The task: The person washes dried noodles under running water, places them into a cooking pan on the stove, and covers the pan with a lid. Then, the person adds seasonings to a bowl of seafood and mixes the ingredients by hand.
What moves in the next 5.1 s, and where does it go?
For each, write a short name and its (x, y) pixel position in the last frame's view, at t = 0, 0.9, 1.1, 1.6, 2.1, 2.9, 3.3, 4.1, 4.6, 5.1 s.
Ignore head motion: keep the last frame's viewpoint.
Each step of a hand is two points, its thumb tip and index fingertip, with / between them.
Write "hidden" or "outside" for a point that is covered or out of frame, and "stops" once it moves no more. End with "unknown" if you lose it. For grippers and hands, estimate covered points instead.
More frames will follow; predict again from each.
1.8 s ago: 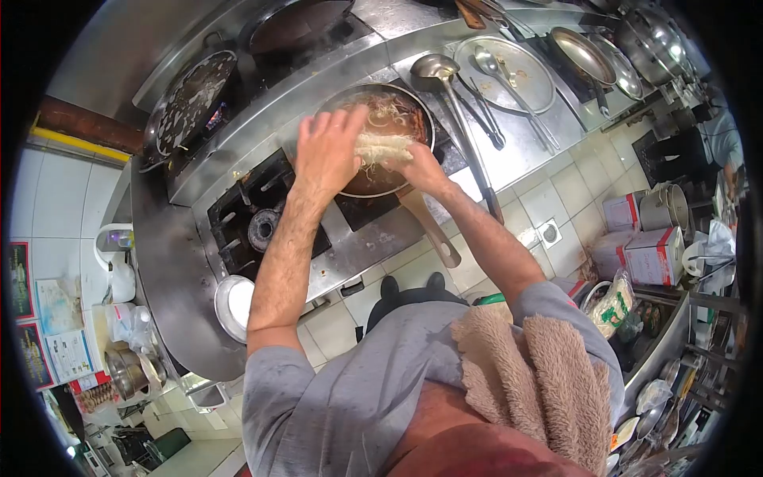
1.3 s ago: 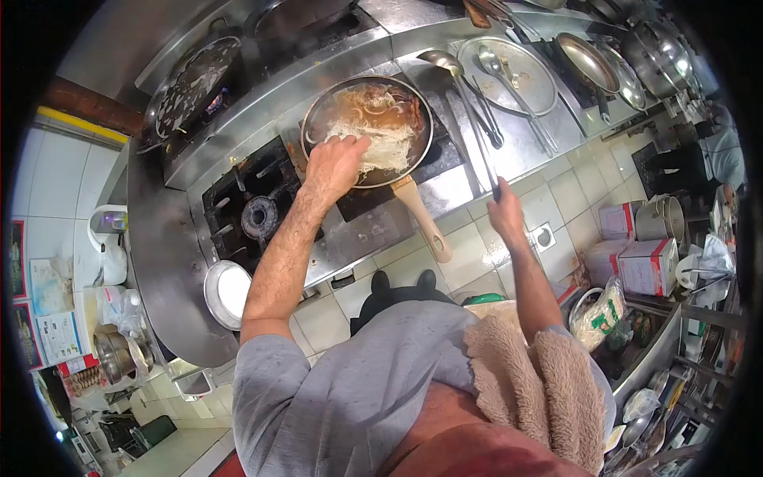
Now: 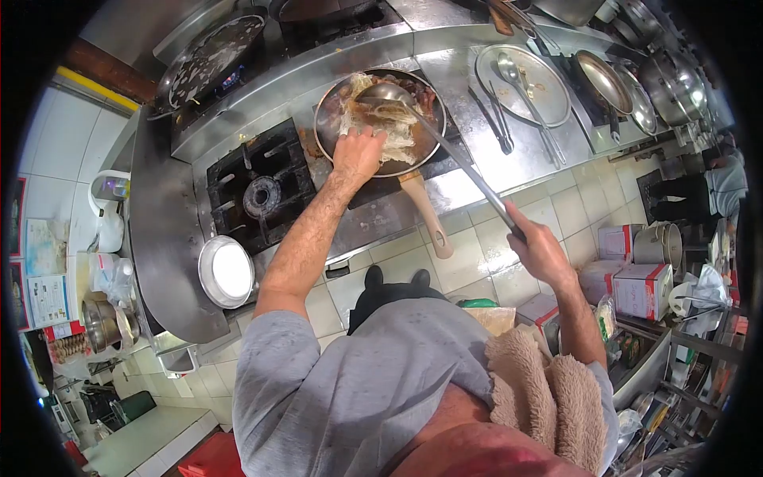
block of dried noodles: (378, 124) (376, 125) (377, 123) (377, 125) (377, 127) (456, 181) hidden hidden hidden hidden
long steel ladle with dark grip: (447, 147) (447, 140) (459, 134) (463, 154) (451, 164) (492, 153) (492, 153) (492, 153) hidden hidden
left hand: (367, 151)/(379, 139) (368, 155)/(385, 149) (364, 153)/(379, 146) (363, 154)/(368, 154) (364, 154)/(366, 155) (452, 167)/(471, 139) (501, 359)/(511, 354) (528, 360)/(534, 350) (521, 362)/(525, 347) (528, 358)/(525, 350)
right hand: (513, 240)/(510, 205) (505, 217)/(498, 182) (516, 221)/(514, 183) (519, 245)/(518, 208) (493, 258)/(497, 223) (534, 300)/(545, 293) (522, 372)/(522, 388) (524, 375)/(531, 378) (535, 373)/(537, 369) (522, 362)/(522, 361)

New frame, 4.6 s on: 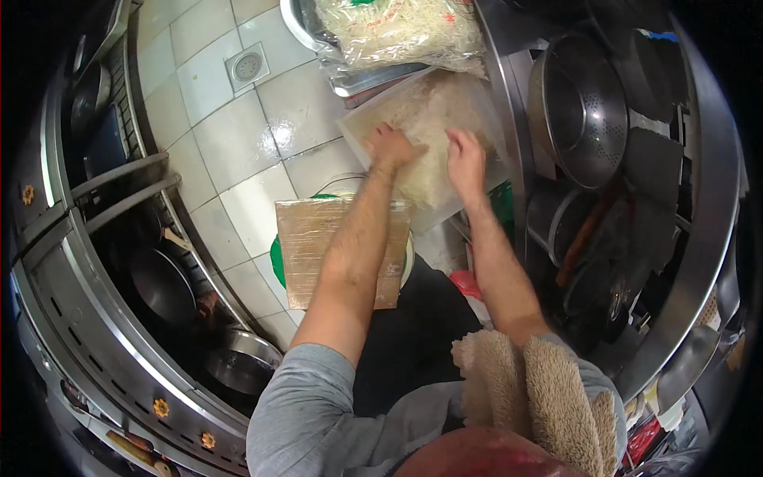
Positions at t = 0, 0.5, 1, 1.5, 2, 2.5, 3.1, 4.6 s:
handful of loose noodles: (422, 141) (420, 139) (407, 134) (405, 135) (409, 133) (402, 129) (422, 116) outside
left hand: (425, 152)/(395, 129) (418, 135)/(402, 132) (442, 167)/(439, 157) (417, 156)/(392, 156) (429, 162)/(398, 150) (415, 148)/(394, 139) (396, 130)/(376, 109) outside
right hand: (454, 143)/(446, 132) (431, 140)/(431, 134) (386, 143)/(406, 109) (380, 129)/(403, 101) (404, 119)/(417, 98) (385, 123)/(402, 104) (424, 117)/(437, 97) outside

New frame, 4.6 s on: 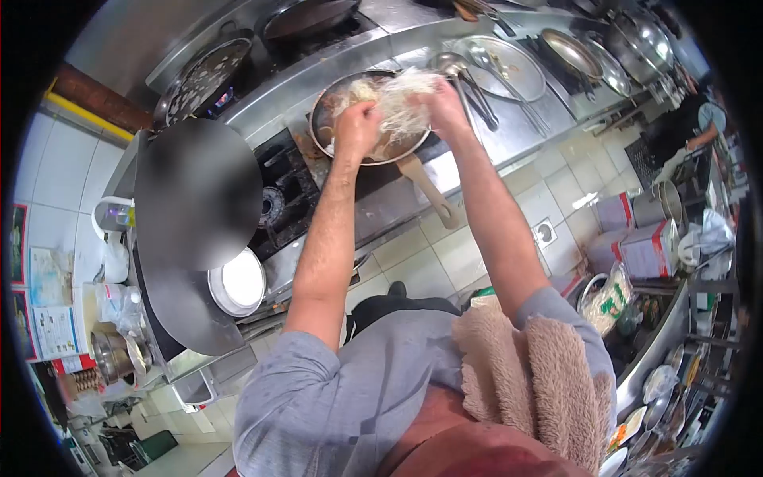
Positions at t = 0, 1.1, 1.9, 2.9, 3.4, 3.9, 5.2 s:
handful of loose noodles: (404, 103) (384, 104) (376, 109) stops
long steel serving spoon: (508, 86) (508, 86) (456, 97) (424, 92) (420, 78) (401, 124) (572, 129)
left hand: (380, 113)/(372, 105) (391, 116)/(388, 110) (364, 155)/(352, 152) (402, 213)/(396, 212) (440, 200)/(429, 198) (413, 220)/(402, 220) (516, 67)/(510, 64)
right hand: (408, 96)/(415, 79) (491, 79)/(488, 72) (506, 126)/(494, 106) (461, 114)/(449, 105) (455, 79)/(443, 75) (455, 123)/(434, 118) (576, 167)/(577, 158)

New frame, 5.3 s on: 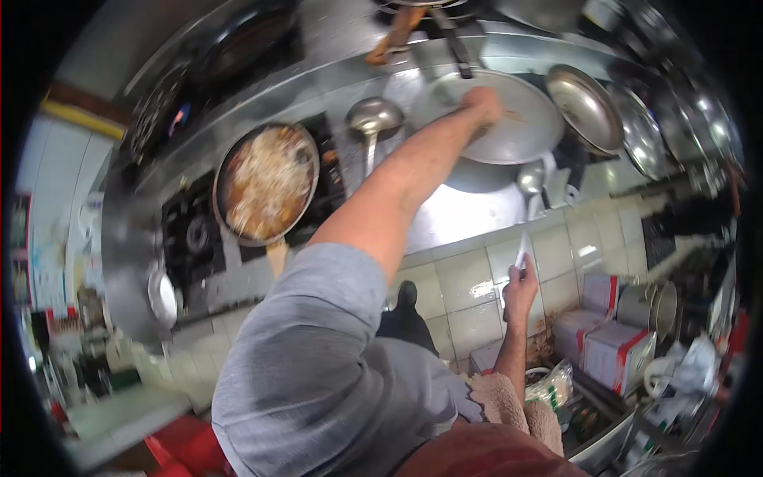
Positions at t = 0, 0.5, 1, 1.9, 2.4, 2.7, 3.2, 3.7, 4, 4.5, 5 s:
long steel serving spoon: (526, 224) (466, 148) (456, 148) stops
large round metal lid: (486, 117) (318, 203) (236, 197) hidden hidden hidden hidden hidden hidden hidden hidden
left hand: (488, 121)/(486, 112) (321, 192)/(311, 185) (253, 182)/(247, 181) (226, 422)/(211, 421) outside outside outside outside outside outside outside
right hand: (513, 269)/(523, 258) (487, 208)/(499, 189) (436, 240)/(442, 218) (175, 418)/(167, 412) outside outside outside outside outside outside outside

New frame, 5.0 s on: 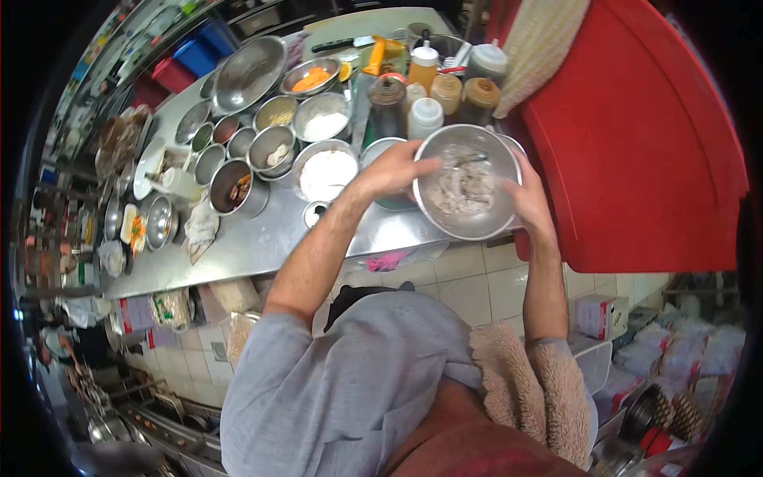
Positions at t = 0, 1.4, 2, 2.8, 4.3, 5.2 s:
steel bowl of raw seafood: (469, 181) (497, 170) (518, 136) (220, 211) (285, 217) (280, 225)
tan seasoning shaker bottle: (445, 94) (464, 67) (448, 58) (435, 94) stops
dark-tailed raw shrimp: (469, 161) (516, 160) (534, 130) hidden hidden hidden
left hand: (433, 168)/(435, 158) (491, 127)/(508, 127) (469, 73)/(457, 29) (174, 226)/(192, 202) (243, 245)/(249, 237) (246, 245)/(249, 237)
right hand: (503, 183)/(506, 150) (541, 189)/(541, 166) (559, 164)/(560, 140) (203, 204)/(191, 172) (282, 239)/(271, 227) (279, 246)/(274, 234)

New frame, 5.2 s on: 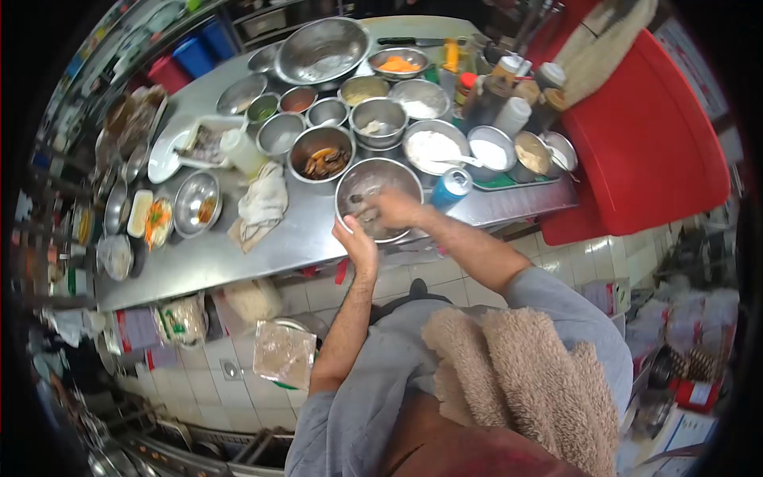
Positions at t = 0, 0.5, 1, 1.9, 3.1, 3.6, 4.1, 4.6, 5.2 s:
steel bowl of raw seafood: (379, 199) (375, 202) (376, 220) (387, 227) (380, 211) stops
dark-tailed raw shrimp: hidden hidden hidden hidden (317, 183) (343, 186) (339, 180) (371, 179) (370, 174)
left hand: (348, 217)/(341, 212) (363, 215)/(348, 200) (392, 231)/(377, 220) (379, 244)/(367, 232) (327, 184)/(328, 181) (360, 176)/(357, 174) (349, 174)/(353, 174) (388, 195)/(361, 164) (388, 190)/(348, 143)
right hand: (381, 220)/(372, 209) (373, 192)/(365, 187) (334, 202)/(333, 196) (353, 178)/(344, 166) (372, 189)/(369, 185) (375, 195)/(369, 188) (389, 207)/(388, 202) (382, 182)/(363, 165) (381, 181)/(367, 175)

